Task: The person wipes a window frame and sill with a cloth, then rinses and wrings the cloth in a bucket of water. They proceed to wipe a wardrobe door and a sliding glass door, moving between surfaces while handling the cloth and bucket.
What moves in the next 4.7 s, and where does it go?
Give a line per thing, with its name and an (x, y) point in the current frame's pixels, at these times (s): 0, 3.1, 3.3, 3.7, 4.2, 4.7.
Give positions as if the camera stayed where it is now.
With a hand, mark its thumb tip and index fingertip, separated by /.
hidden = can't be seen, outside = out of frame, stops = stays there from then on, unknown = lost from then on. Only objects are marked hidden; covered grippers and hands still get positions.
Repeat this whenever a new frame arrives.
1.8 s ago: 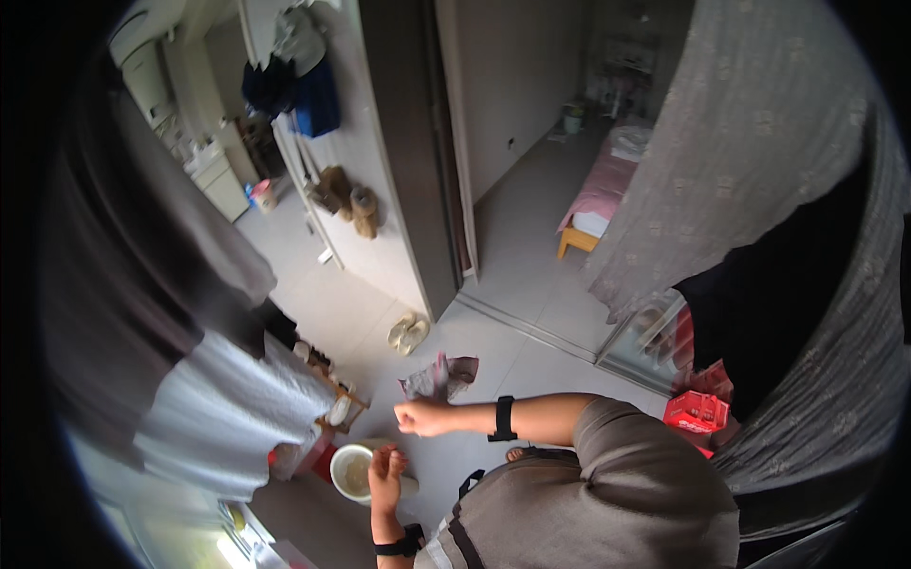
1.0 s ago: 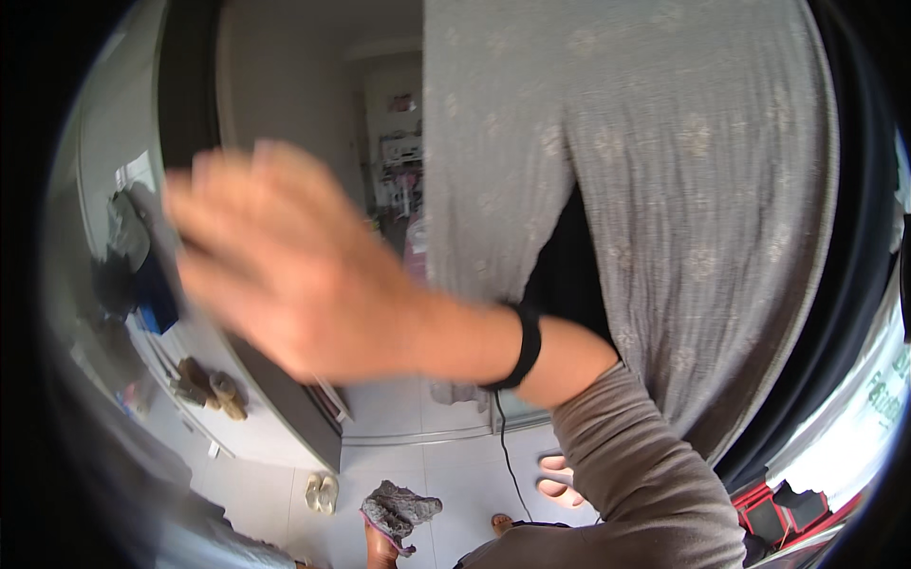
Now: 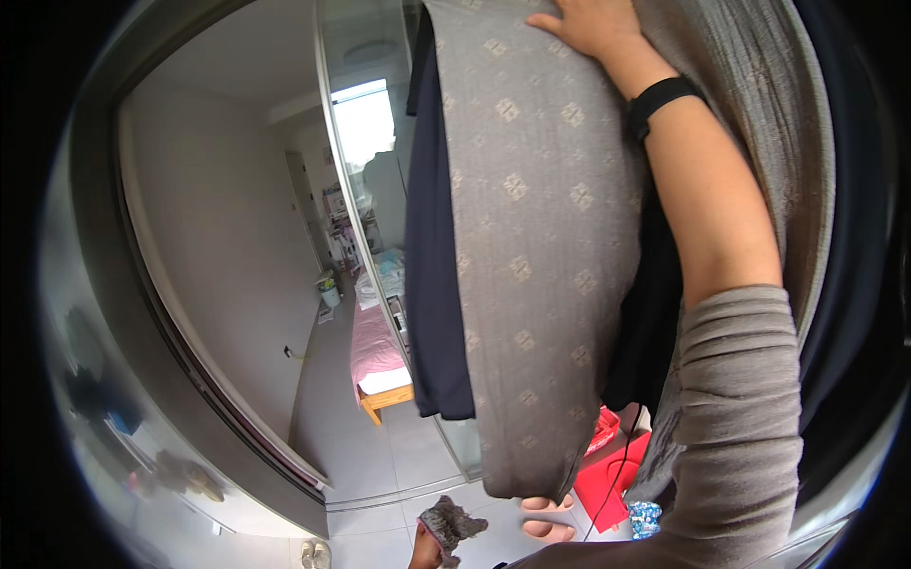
gray cloth with pink trim: (451, 523) (238, 565) (220, 551) (179, 452) (166, 409) (108, 327)
left hand: (445, 514)/(451, 500) outside/(240, 562) (227, 554)/(220, 545) (195, 462)/(187, 449) (170, 437)/(165, 427) (157, 448)/(146, 438)
right hand: (534, 18)/outside (155, 471)/(149, 468) (156, 446)/(151, 443) (188, 449)/(182, 446) (170, 424)/(165, 413) (106, 346)/(103, 329)

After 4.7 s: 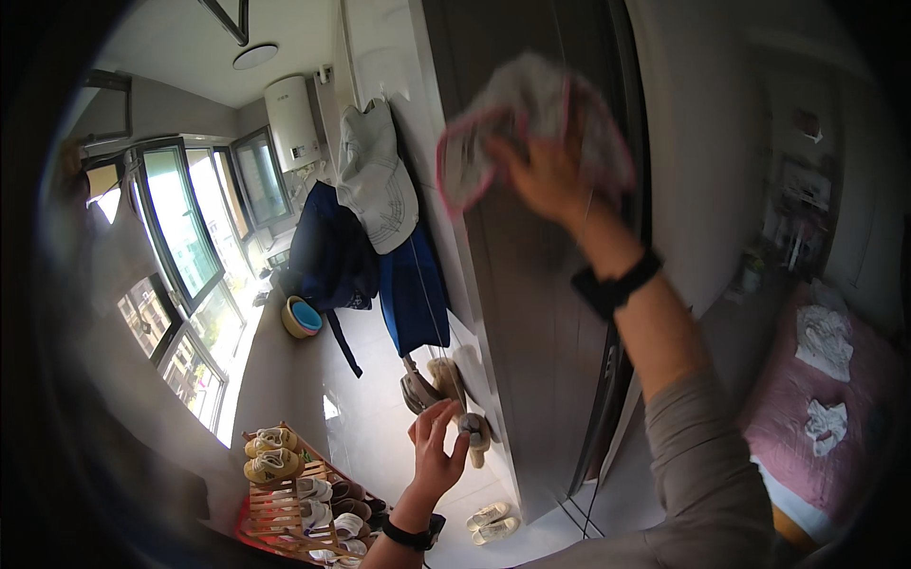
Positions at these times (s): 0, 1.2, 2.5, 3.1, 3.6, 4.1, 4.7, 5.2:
gray cloth with pink trim: (532, 121) (491, 110) (539, 257) (581, 383) (610, 213) (600, 311) (536, 418) (522, 425)
left hand: (467, 436)/(458, 406) (506, 404)/(480, 370) (474, 449)/(479, 438) (505, 388)/(462, 368) (499, 394)/(462, 377) (490, 391)/(450, 379) (529, 468)/(515, 456) (570, 415)/(532, 413)
right hand: (492, 160)/(506, 117) (445, 148)/(450, 101) (525, 282)/(531, 237) (563, 388)/(550, 366) (578, 219)/(593, 193) (559, 343)/(567, 311) (530, 440)/(523, 429) (574, 417)/(564, 417)

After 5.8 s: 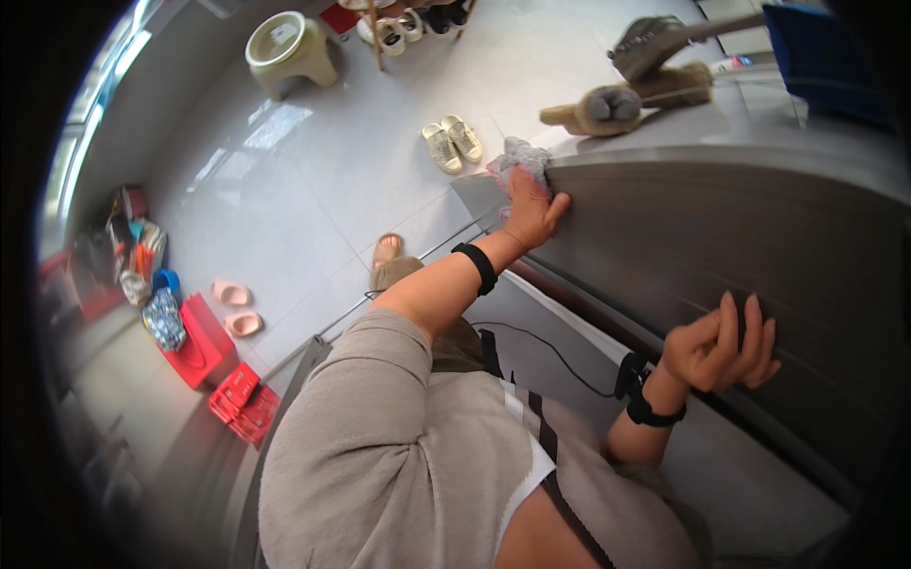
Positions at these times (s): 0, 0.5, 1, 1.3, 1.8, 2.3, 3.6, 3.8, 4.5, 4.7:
gray cloth with pink trim: (520, 164) (543, 171) (510, 191) (493, 188) (506, 193) (475, 181) (691, 266) (603, 278) (583, 271) (572, 268)
left hand: (566, 208)/(540, 171) (567, 208)/(567, 194) (535, 219)/(528, 199) (509, 210)/(504, 192) (530, 220)/(526, 204) (497, 195)/(495, 184) (692, 341)/(707, 322) (616, 319)/(630, 290) (593, 305)/(606, 283) (573, 313)/(580, 294)
right hand: (730, 308)/(726, 296) (735, 321)/(743, 315) (700, 278)/(713, 297) (669, 258)/(685, 279) (668, 244)/(687, 265) (678, 256)/(696, 274) (663, 430)/(664, 431) (657, 416)/(655, 423) (642, 402)/(641, 409) (609, 362)/(608, 355)

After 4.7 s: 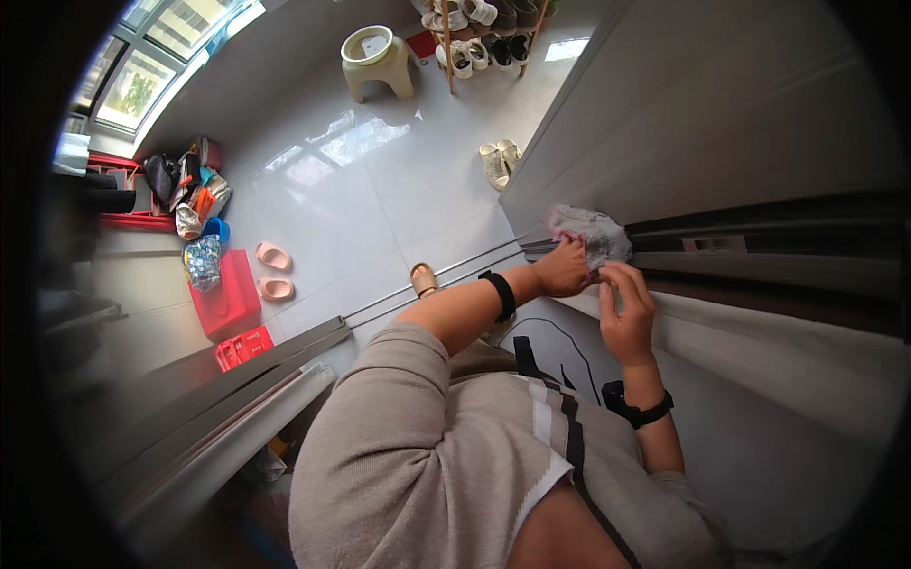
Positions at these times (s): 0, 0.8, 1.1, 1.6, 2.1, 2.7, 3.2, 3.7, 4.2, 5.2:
gray cloth with pink trim: (589, 236) (612, 230) (596, 255) (573, 247) (539, 254) (529, 250) (527, 225) (517, 206) (519, 209) (564, 175)
left hand: (587, 283)/(597, 267) (528, 207)/(540, 212) (443, 209)/(448, 210) (423, 202)/(428, 203) (451, 227)/(455, 227) (458, 236)/(467, 238) (456, 230)/(466, 230) (456, 232)/(466, 233) (452, 243)/(460, 243) (355, 234)/(366, 235)
right hand: (612, 289)/(609, 273) (611, 247)/(603, 217) (599, 275)/(592, 248) (585, 252)/(570, 241) (551, 258)/(540, 249) (532, 260)/(529, 243) (533, 236)/(528, 221) (523, 202)/(521, 192) (524, 206)/(516, 196) (579, 178)/(564, 157)

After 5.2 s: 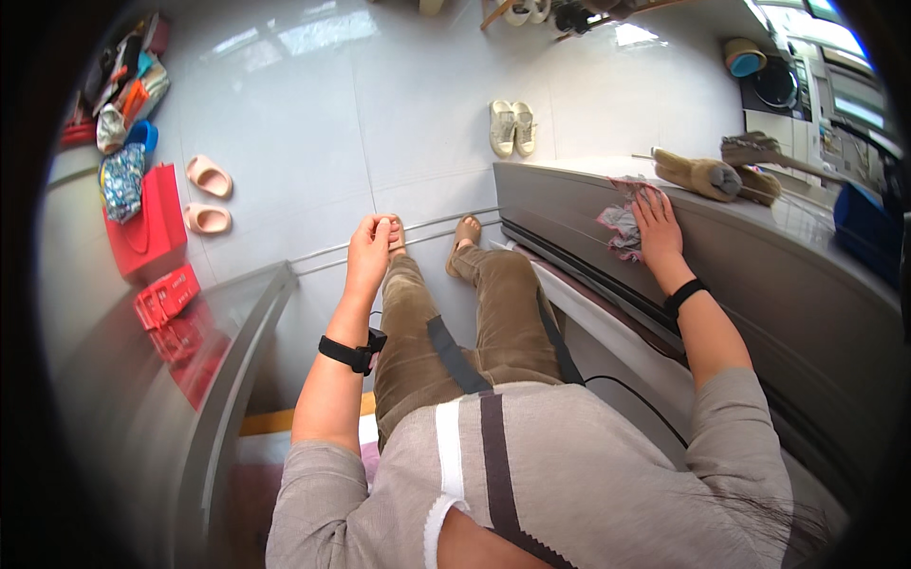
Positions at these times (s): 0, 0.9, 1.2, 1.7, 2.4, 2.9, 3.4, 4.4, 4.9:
gray cloth with pink trim: (628, 219) (743, 248) (769, 295) (753, 354) (799, 403) (764, 365) (677, 326) (789, 402) (810, 409)
left hand: (385, 218)/(395, 218) (398, 183)/(399, 178) (387, 167)/(388, 162) (497, 159)/(492, 152) (487, 181)/(480, 169) (637, 299)/(640, 282) (635, 326)/(641, 310) (634, 297)/(640, 285) (616, 297)/(615, 279)
right hand: (642, 232)/(634, 202) (735, 272)/(764, 254) (746, 309)/(778, 301) (739, 360)/(757, 362) (809, 391)/(808, 423) (763, 353)/(776, 361) (678, 314)/(682, 321) (794, 403)/(802, 402) (811, 399)/(829, 405)

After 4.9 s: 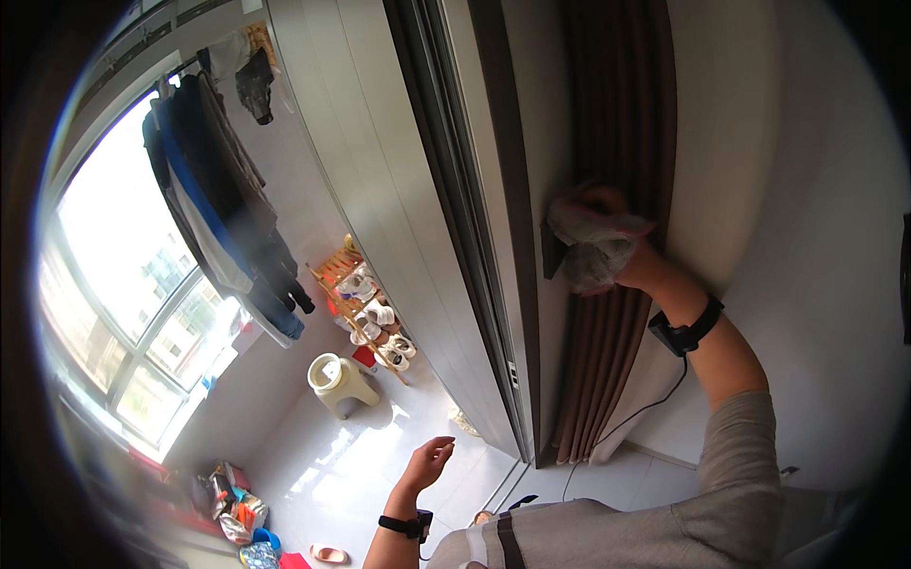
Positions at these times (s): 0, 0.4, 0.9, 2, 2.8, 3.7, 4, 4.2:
gray cloth with pink trim: (594, 238) (596, 214) (584, 230) (576, 235) (572, 251) (532, 303) (518, 377) (521, 415)
left hand: (450, 448)/(452, 441) (461, 457)/(462, 449) (455, 460)/(456, 453) (453, 459)/(454, 453) (449, 470)/(449, 463) (444, 479)/(443, 472) (459, 476)/(459, 469) (466, 470)/(466, 464)
right hand: (577, 245)/(569, 205) (574, 220)/(565, 189) (562, 253)/(554, 204) (567, 227)/(561, 200) (571, 248)/(576, 218) (502, 318)/(514, 290) (509, 392)/(501, 383) (509, 418)/(499, 408)

